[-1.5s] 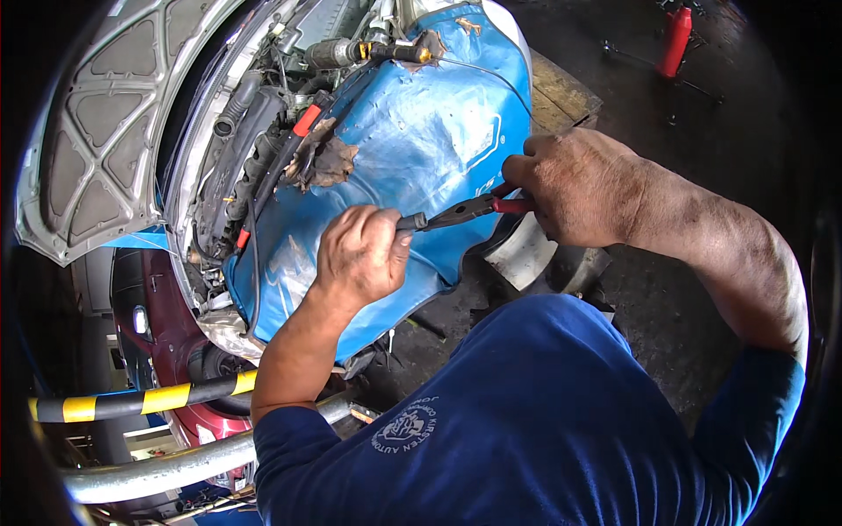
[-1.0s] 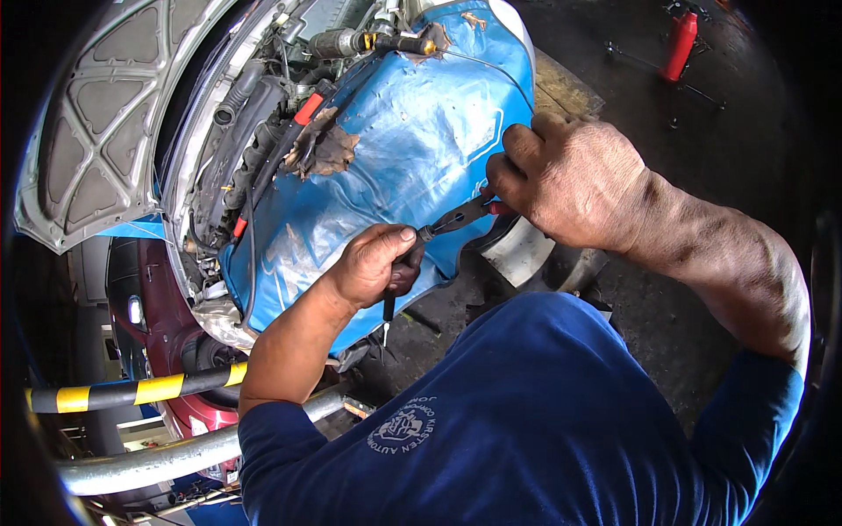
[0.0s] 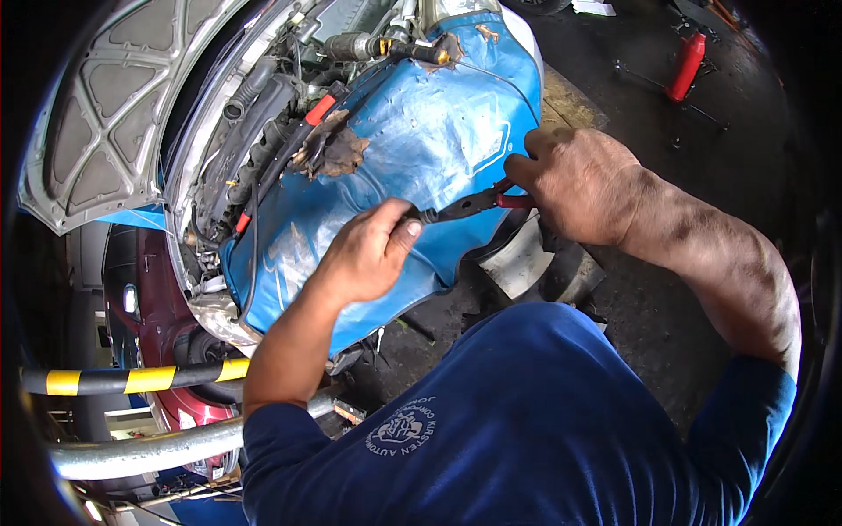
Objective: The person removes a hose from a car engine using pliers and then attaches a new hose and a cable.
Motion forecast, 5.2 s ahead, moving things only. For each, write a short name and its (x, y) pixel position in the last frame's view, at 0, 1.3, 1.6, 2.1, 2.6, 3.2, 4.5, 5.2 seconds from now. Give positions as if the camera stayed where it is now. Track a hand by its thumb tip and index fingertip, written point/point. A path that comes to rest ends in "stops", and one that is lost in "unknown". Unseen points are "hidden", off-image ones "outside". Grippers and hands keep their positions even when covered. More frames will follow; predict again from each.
red-handled needle-nose pliers: (482, 201) (487, 205) (491, 203) (489, 200) (492, 196) (495, 192) hidden (562, 235)
straight dark grey rubber hose: (397, 225) (412, 231) (420, 231) (418, 242) (413, 205) (416, 196) (416, 203) (301, 167)
left hand: (418, 219)/(409, 214) (429, 235)/(401, 247) (431, 224)/(420, 241) (421, 214)/(409, 247) (428, 205)/(407, 203) (434, 197)/(412, 183) (408, 178)/(412, 178) (301, 169)/(298, 159)
right hand: (540, 193)/(522, 169) (546, 197)/(534, 172) (534, 194)/(526, 164) (532, 184)/(528, 160) (550, 200)/(538, 184) (553, 195)/(537, 179) (576, 234)/(558, 216) (564, 243)/(562, 249)

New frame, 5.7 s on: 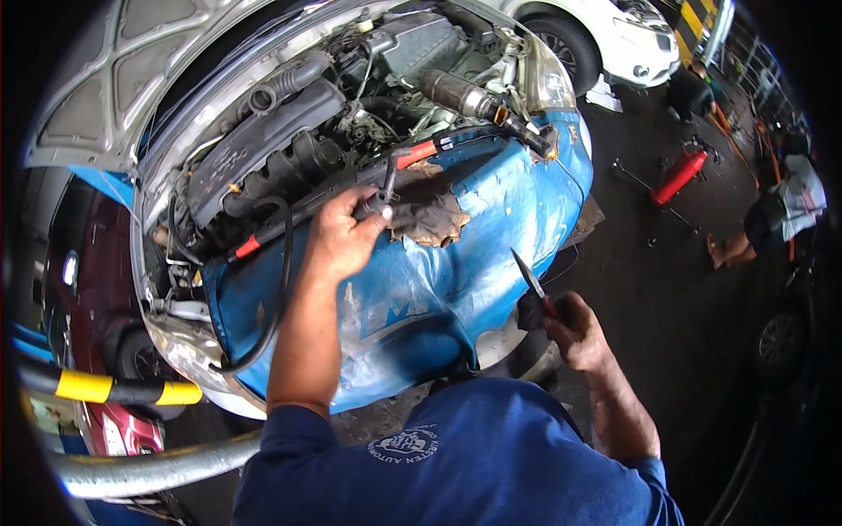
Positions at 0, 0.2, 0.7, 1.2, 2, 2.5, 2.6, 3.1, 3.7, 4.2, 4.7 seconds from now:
red-handled needle-nose pliers: (537, 287) (502, 257) (515, 272) (552, 282) (601, 292) (597, 299) (591, 299) (549, 289) (559, 289) (568, 291) (575, 294)
straight dark grey rubber hose: (370, 206) (397, 235) (448, 258) (503, 272) (587, 289) (590, 291) (585, 285) (520, 233) (379, 162) (561, 220) (604, 232)
curved black rubber hose: (391, 176) (415, 192) (468, 216) (533, 238) (606, 253) (604, 254) (602, 251) (524, 218) (472, 214) stops
small metal spring hose clamp: hidden hidden (475, 232) (533, 239) (587, 254) (583, 258) (576, 260) (531, 249) (538, 253) (544, 256) (552, 257)
left hand: (391, 212)/(384, 202) (431, 219)/(426, 207) (487, 251)/(478, 226) (532, 251)/(528, 239) (609, 271)/(605, 262) (607, 268)/(606, 252) (602, 257)/(601, 249) (546, 217)/(530, 208) (394, 161)/(373, 152) (539, 173)/(550, 149) (599, 184)/(608, 160)
right hand: (546, 322)/(547, 309) (517, 297)/(521, 279) (514, 321)/(527, 302) (548, 326)/(561, 312) (605, 330)/(605, 310) (604, 334)/(601, 316) (599, 337)/(597, 319) (561, 332)/(554, 315) (567, 328)/(561, 310) (581, 326)/(580, 310) (586, 332)/(583, 312)

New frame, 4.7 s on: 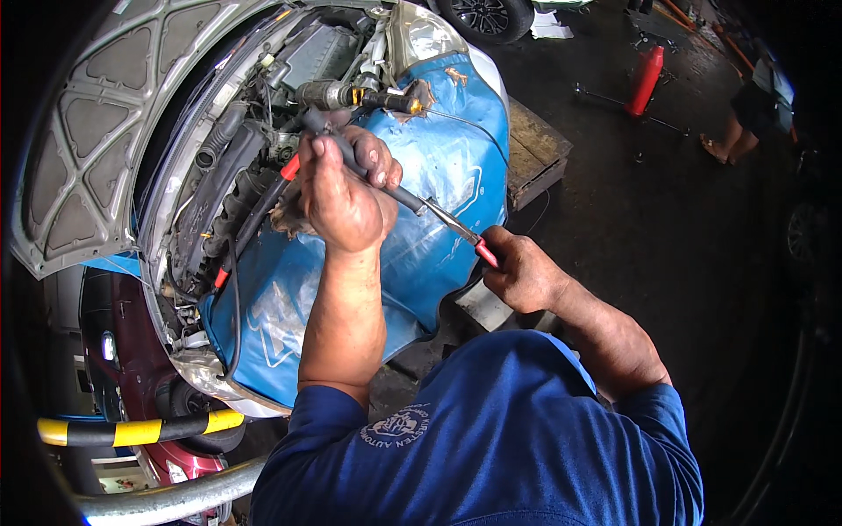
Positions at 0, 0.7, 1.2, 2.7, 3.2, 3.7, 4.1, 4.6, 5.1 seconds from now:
red-handled needle-nose pliers: (467, 234) (482, 229) (487, 217) (483, 236) (476, 239) (473, 240) (473, 242) (472, 236) (468, 241)
straight dark grey rubber hose: (364, 171) (378, 180) (369, 213) (419, 222) (420, 239) (415, 239) (414, 240) (414, 240) (418, 246)
small metal spring hose clamp: (425, 205) (443, 197) (455, 183) (444, 205) (432, 210) (429, 212) (424, 219) stops
left hand: (309, 141)/(342, 107) (341, 166)/(343, 153) (330, 212)/(331, 200) (445, 215)/(446, 219) (434, 219)/(439, 219) (429, 226)/(433, 220) stops
right hand: (493, 270)/(487, 249) (503, 266)/(500, 247) (502, 263)/(497, 244) (506, 271)/(504, 249) (505, 272)/(499, 247) (509, 270)/(496, 245) (509, 271)/(500, 244) (518, 266)/(498, 227) (502, 275)/(492, 243)

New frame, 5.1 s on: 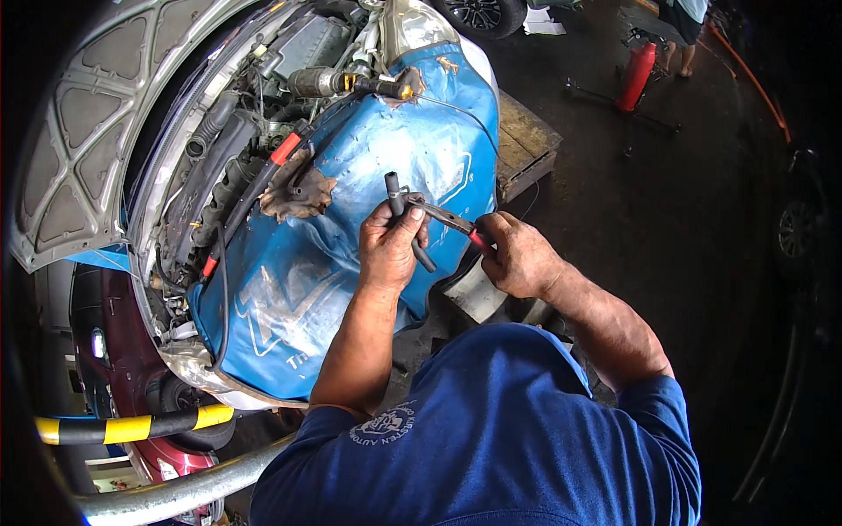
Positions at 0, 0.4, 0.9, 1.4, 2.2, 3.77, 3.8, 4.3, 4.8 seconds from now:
straight dark grey rubber hose: (408, 226) (399, 219) (395, 214) (395, 217) (395, 218) (385, 219) (378, 218) (331, 195) (339, 195)
left hand: (420, 206)/(421, 197) (419, 208)/(415, 206) (422, 201)/(410, 201) (416, 205)/(407, 199) (417, 208)/(407, 208) (394, 213)/(396, 203) (394, 214)/(396, 204) (263, 169)/(297, 158) (276, 172)/(317, 144)
right hand: (492, 257)/(482, 225) (486, 263)/(482, 245) (486, 261)/(477, 245) (498, 256)/(488, 242) (478, 265)/(477, 250) (500, 256)/(489, 239) (503, 256)/(493, 239) (489, 261)/(481, 241) (494, 267)/(477, 246)

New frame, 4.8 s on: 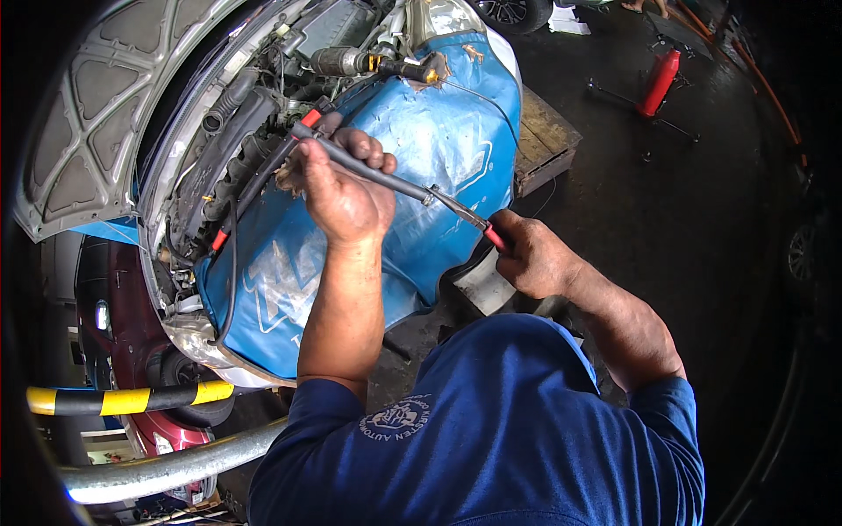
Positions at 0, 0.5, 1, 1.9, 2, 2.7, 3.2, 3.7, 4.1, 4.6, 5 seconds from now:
red-handled needle-nose pliers: (474, 218) (460, 224) (461, 222) (462, 219) (460, 223) (459, 213) (466, 203) (465, 204) (460, 212) (458, 221) (465, 209)
straight dark grey rubber hose: (360, 168) (358, 164) (363, 162) (366, 164) (366, 161) (363, 158) (369, 152) (372, 152) (371, 155) (374, 156) (377, 148)
small metal spring hose clamp: (430, 195) (417, 197) (416, 198) (418, 196) (416, 197) (413, 194) (423, 182) stops
left hand: (298, 140)/(342, 117) (319, 151)/(368, 150) (329, 143)/(373, 153) (327, 147)/(373, 156) (326, 146)/(372, 158) (339, 139)/(370, 149) (350, 125)/(364, 133) (332, 118)/(364, 136) (329, 124)/(366, 139) (331, 128)/(365, 142) (321, 122)/(381, 130)
right hand: (511, 256)/(495, 234) (497, 263)/(483, 241) (499, 260)/(486, 238) (498, 252)/(487, 228) (494, 260)/(481, 237) (492, 239)/(487, 220) (502, 236)/(495, 213) (502, 236)/(493, 215) (493, 254)/(485, 233) (481, 276)/(473, 251) (492, 244)/(493, 225)

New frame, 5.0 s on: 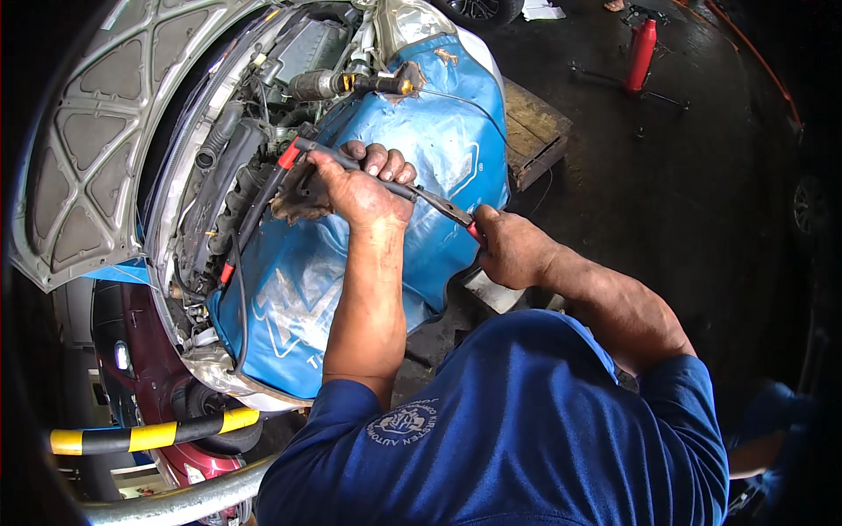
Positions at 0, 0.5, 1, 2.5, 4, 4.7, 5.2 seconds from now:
red-handled needle-nose pliers: (455, 214) (452, 232) (461, 214) (467, 210) stops
straight dark grey rubber hose: (358, 168) (359, 170) (364, 165) (378, 160) (367, 190) (369, 184) (379, 182)
left hand: (301, 152)/(359, 150) (313, 147)/(360, 162) (329, 148)/(364, 144) (335, 136)/(377, 142) (429, 207)/(413, 189) (429, 210)/(414, 189) (349, 170)/(364, 163)
right hand: (487, 246)/(486, 227) (483, 283)/(474, 265) (494, 246)/(491, 227) (503, 248)/(488, 212) (516, 240)/(487, 207) (503, 242)/(491, 203) (504, 235)/(495, 212)

